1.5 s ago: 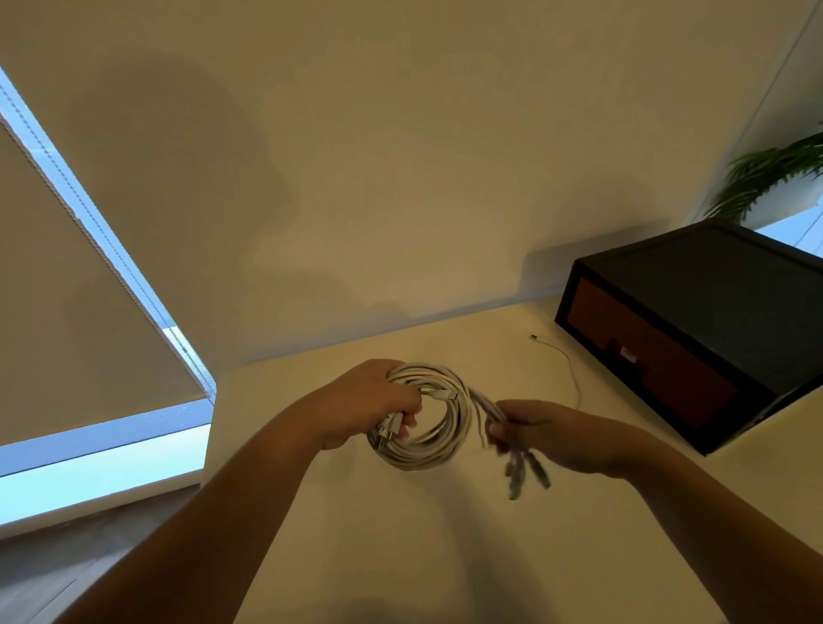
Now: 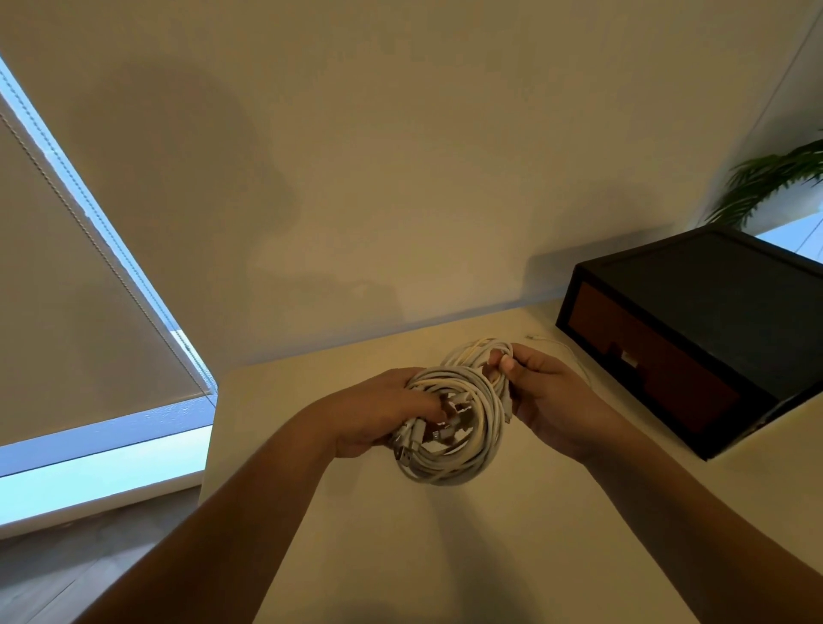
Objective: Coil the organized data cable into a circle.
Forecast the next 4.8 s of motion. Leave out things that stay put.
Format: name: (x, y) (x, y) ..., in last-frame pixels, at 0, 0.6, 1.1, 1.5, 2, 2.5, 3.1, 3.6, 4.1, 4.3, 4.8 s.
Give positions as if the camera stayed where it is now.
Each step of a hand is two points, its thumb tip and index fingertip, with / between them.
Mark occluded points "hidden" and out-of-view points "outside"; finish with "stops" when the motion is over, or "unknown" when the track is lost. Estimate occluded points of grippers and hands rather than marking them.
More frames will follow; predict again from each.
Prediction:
coiled bundle of white data cables: (450, 418) (453, 426) (468, 420) (469, 423) (465, 416) (461, 409) (456, 408) (459, 409) (458, 409) (443, 403) (439, 409)
left hand: (444, 420)/(463, 405) (449, 421)/(467, 409) (461, 413)/(484, 398) (467, 420)/(478, 403) (465, 403)/(473, 390) (459, 398)/(473, 386) (462, 392)/(449, 390) (459, 399)/(454, 387) (454, 399)/(456, 389) (438, 397)/(441, 384) (441, 392)/(431, 395)
right hand: (500, 355)/(486, 368) (494, 370)/(470, 377) (482, 385)/(465, 376) (490, 375)/(478, 369) (488, 378)/(469, 376) (483, 397)/(459, 385) (466, 382)/(450, 366) (460, 397)/(450, 358) (461, 399)/(459, 351) (469, 395)/(495, 340) (459, 453)/(450, 417)

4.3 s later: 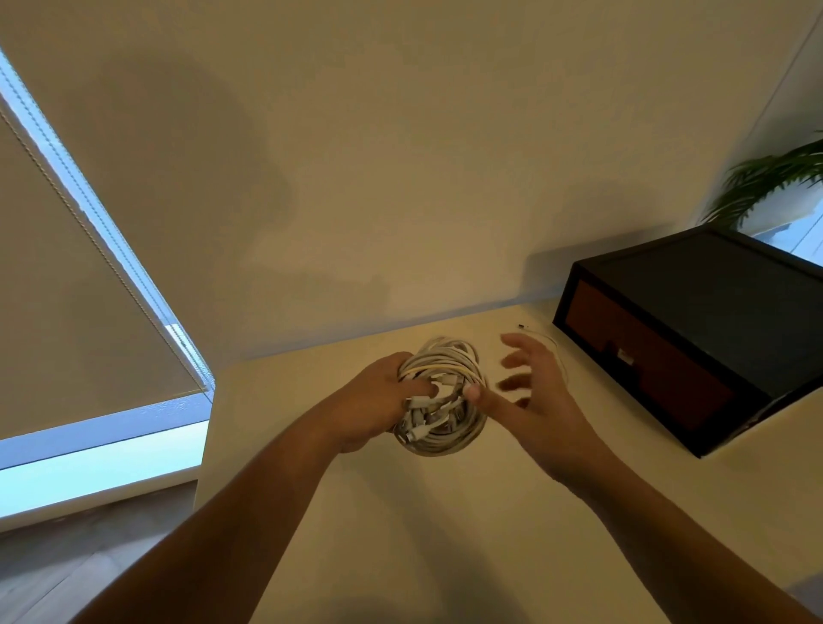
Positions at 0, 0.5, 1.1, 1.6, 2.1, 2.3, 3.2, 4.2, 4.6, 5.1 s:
coiled bundle of white data cables: (441, 398) (437, 404) (450, 419) (439, 413) (428, 387) (440, 393) (438, 392) (449, 433) stops
left hand: (436, 392)/(439, 379) (440, 387)/(429, 390) (446, 402)/(439, 401) (433, 394)/(428, 394) (418, 369)/(418, 368) (432, 374)/(433, 368) (426, 369)/(430, 369) (436, 412)/(442, 411) (441, 413)/(447, 413) (443, 410)/(440, 408)
right hand: (467, 390)/(493, 335) (457, 447)/(448, 412) (461, 449)/(457, 435) (452, 447)/(446, 440) (478, 415)/(465, 360) (487, 354)/(471, 374) (459, 360)/(451, 342) (467, 398)/(447, 368) (474, 411)/(452, 383) (473, 373)/(469, 366)

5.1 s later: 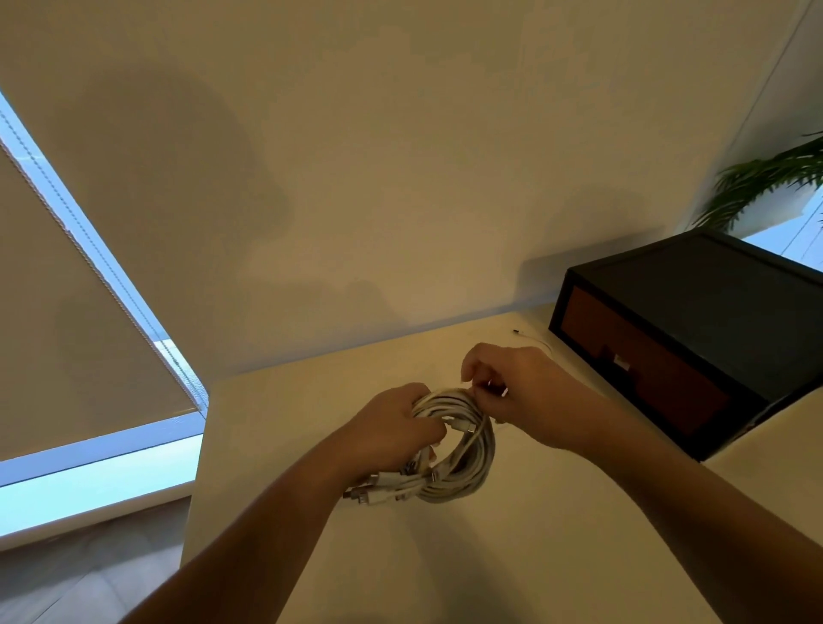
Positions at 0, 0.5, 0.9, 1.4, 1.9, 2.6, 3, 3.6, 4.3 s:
coiled bundle of white data cables: (446, 449) (449, 450) (449, 452) (447, 435) (440, 423) (434, 415) (440, 404) (445, 412) (463, 429)
left hand: (438, 423)/(435, 422) (444, 425)/(445, 420) (445, 425)/(444, 420) (440, 407)/(441, 406) (435, 400)/(436, 397) (424, 396)/(428, 393) (436, 388)/(440, 387) (439, 395)/(449, 390) (464, 421)/(464, 400)
right hand: (468, 385)/(463, 378) (472, 423)/(470, 405) (471, 439)/(465, 417) (473, 438)/(463, 405) (462, 435)/(456, 390) (464, 445)/(439, 387) (486, 384)/(461, 356) (461, 377)/(467, 328) (452, 388)/(437, 377)

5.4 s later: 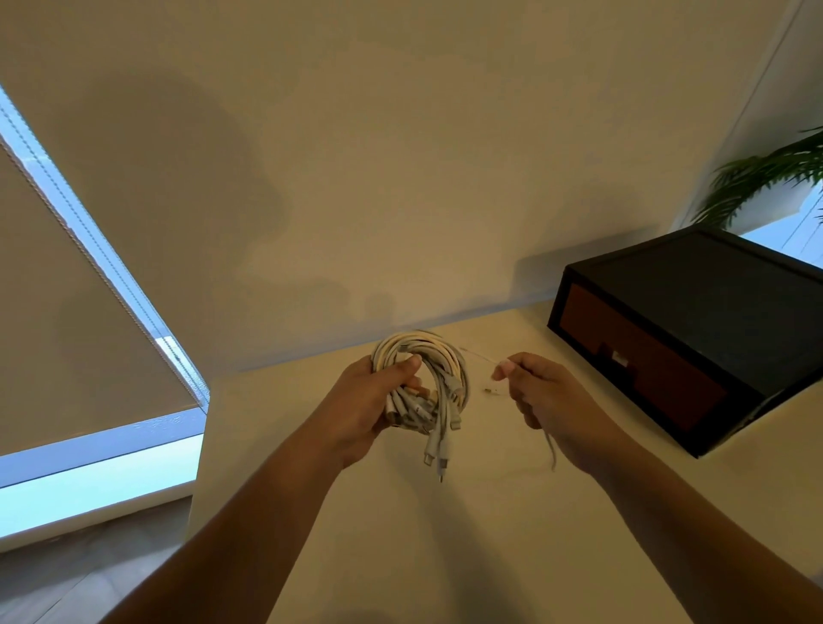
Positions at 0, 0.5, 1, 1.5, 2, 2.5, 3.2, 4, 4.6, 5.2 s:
coiled bundle of white data cables: (423, 385) (427, 386) (414, 374) (409, 372) (400, 364) (434, 400) (436, 420) (445, 435) (436, 422) (437, 423)
left hand: (419, 356)/(420, 369) (423, 359)/(425, 364) (408, 350)/(407, 365) (405, 348)/(404, 364) (395, 339)/(399, 354) (432, 369)/(433, 368) (441, 390)/(444, 395) (453, 407)/(447, 407) (450, 405)/(453, 396) (455, 389)/(449, 386)
right hand: (504, 361)/(491, 382) (448, 433)/(449, 361) (438, 423)/(461, 404) (463, 406)/(469, 411) (451, 411)/(435, 415) (490, 357)/(479, 386) (456, 395)/(452, 414) (481, 355)/(477, 382) (462, 426)/(469, 459) (453, 433)/(446, 442)

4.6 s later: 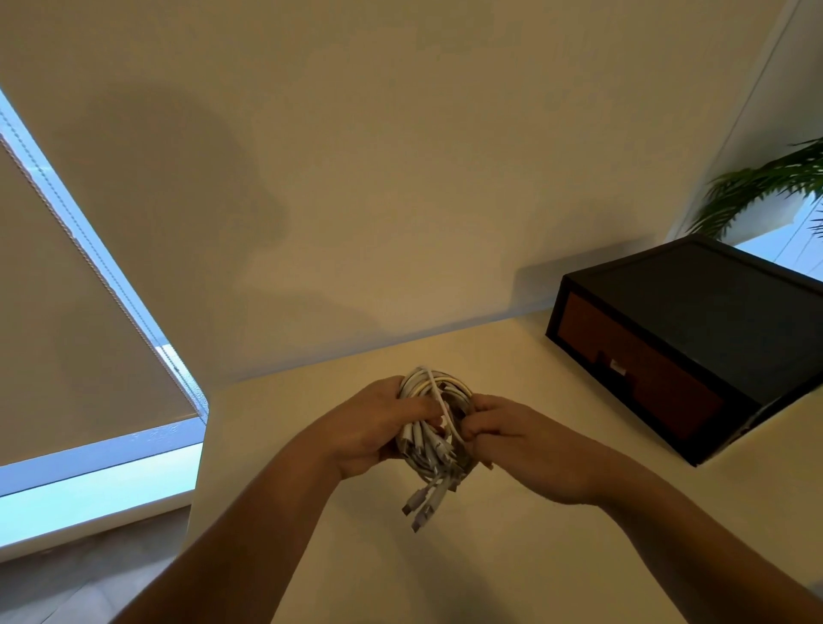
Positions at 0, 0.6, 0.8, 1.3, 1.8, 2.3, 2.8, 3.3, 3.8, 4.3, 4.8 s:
coiled bundle of white data cables: (436, 430) (437, 430) (447, 429) (452, 437) (450, 421) (450, 420) (447, 414) (453, 427) (452, 426) (435, 440) (448, 453)
left hand: (449, 412)/(453, 403) (454, 396)/(448, 394) (448, 400)/(451, 390) (449, 417)/(447, 404) (450, 395)/(448, 375) (456, 393)/(451, 371) (451, 394)/(447, 374) (463, 399)/(459, 380) (460, 402)/(455, 379) (445, 415)/(439, 399) (462, 431)/(459, 397)
right hand: (461, 433)/(468, 466) (452, 440)/(446, 450) (467, 382)/(470, 359) (446, 395)/(446, 382) (446, 398)/(439, 382) (452, 414)/(439, 382) (456, 447)/(441, 378) (455, 435)/(434, 431) (458, 403)/(456, 402) (508, 353)/(490, 356) (495, 358)/(520, 356)

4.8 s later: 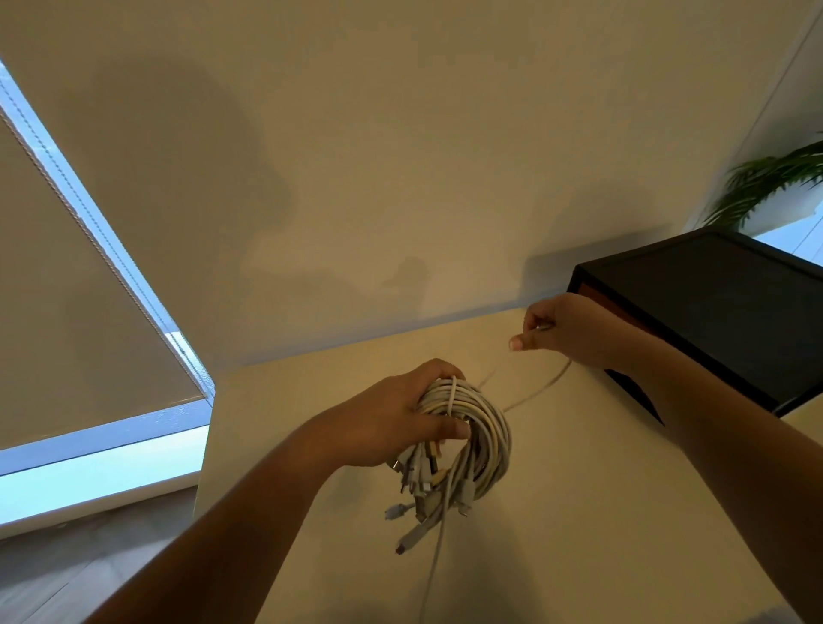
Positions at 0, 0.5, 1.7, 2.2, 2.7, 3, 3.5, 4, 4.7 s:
coiled bundle of white data cables: (455, 445) (409, 423) (401, 422) (401, 415) (396, 360) (398, 344) (434, 374) (434, 382) (450, 424)
left hand: (471, 424)/(468, 389) (430, 407)/(434, 375) (418, 400)/(419, 373) (413, 386)/(407, 368) (386, 330)/(365, 321) (383, 325)/(371, 324) (425, 350)/(430, 361) (412, 365)/(415, 360) (437, 405)/(453, 384)
right hand: (505, 349)/(531, 348) (507, 341)/(538, 332) (463, 375)/(454, 378) (479, 342)/(485, 371) (428, 380)/(415, 397) (422, 358)/(414, 388) (461, 363)/(484, 387) (474, 349)/(475, 367) (453, 384)/(447, 392)

